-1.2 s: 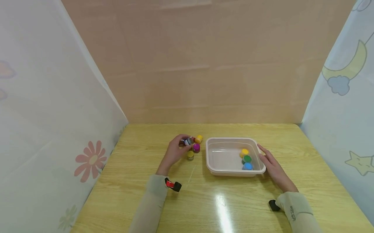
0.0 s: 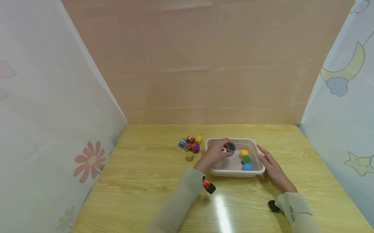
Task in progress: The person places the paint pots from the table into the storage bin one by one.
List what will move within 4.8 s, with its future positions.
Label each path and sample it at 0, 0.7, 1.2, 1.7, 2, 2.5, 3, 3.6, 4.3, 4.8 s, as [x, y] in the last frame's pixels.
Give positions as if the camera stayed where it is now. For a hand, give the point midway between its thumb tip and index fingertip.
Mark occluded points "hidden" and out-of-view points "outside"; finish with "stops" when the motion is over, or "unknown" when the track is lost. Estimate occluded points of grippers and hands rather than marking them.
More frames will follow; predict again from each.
left hand: [238, 151] [242, 154] [240, 155] [241, 156] [242, 153] [241, 152] [228, 141] [197, 150] [195, 158] [194, 150]

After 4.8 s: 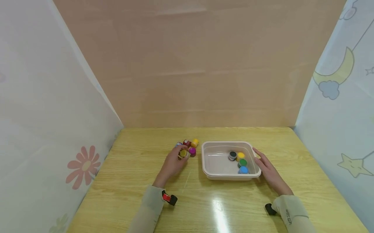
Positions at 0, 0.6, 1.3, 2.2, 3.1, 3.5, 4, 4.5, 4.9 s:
ochre paint pot: [183, 153] [191, 153] [199, 154] [229, 156] [236, 159] [235, 162] stops
left hand: [191, 154] [199, 154] [210, 155] [237, 157] [243, 162] stops

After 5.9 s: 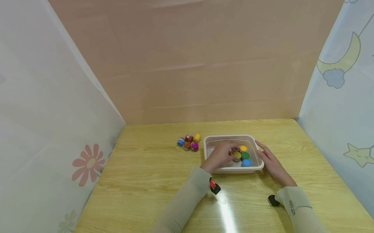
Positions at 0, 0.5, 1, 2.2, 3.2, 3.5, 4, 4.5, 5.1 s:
magenta paint pot: [195, 146] [195, 146] [195, 146] [195, 147] [197, 140] [203, 141] [218, 147] [230, 151] [236, 157]
left hand: [243, 156] [231, 147] [208, 141] [201, 149] [205, 141] [211, 142] [227, 148] [237, 153] [244, 160]

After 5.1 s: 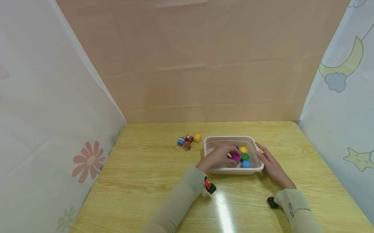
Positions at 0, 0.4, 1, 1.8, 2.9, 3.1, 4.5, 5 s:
left hand: [244, 162] [244, 166] [245, 167] [245, 166] [219, 139] [210, 137] [186, 142] [184, 140]

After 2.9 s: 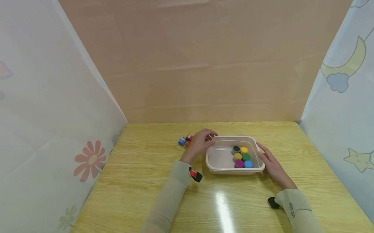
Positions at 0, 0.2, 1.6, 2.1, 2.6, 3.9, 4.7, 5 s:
dark blue paint pot: [182, 142] [182, 142] [181, 141] [180, 139] [189, 136] [216, 141] [227, 147] [229, 148]
left hand: [220, 139] [211, 137] [187, 142] [185, 140] [194, 136] [221, 141] [235, 147] [237, 148]

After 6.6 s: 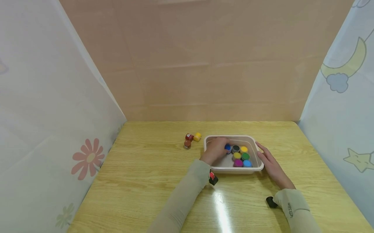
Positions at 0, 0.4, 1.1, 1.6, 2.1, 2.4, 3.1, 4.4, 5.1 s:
dark red paint pot: [189, 137] [189, 137] [189, 137] hidden hidden hidden [189, 136] [199, 131] [206, 133]
left hand: [235, 149] [235, 149] [231, 142] [207, 132] [201, 135] [202, 136] [195, 136] [204, 128] [213, 132]

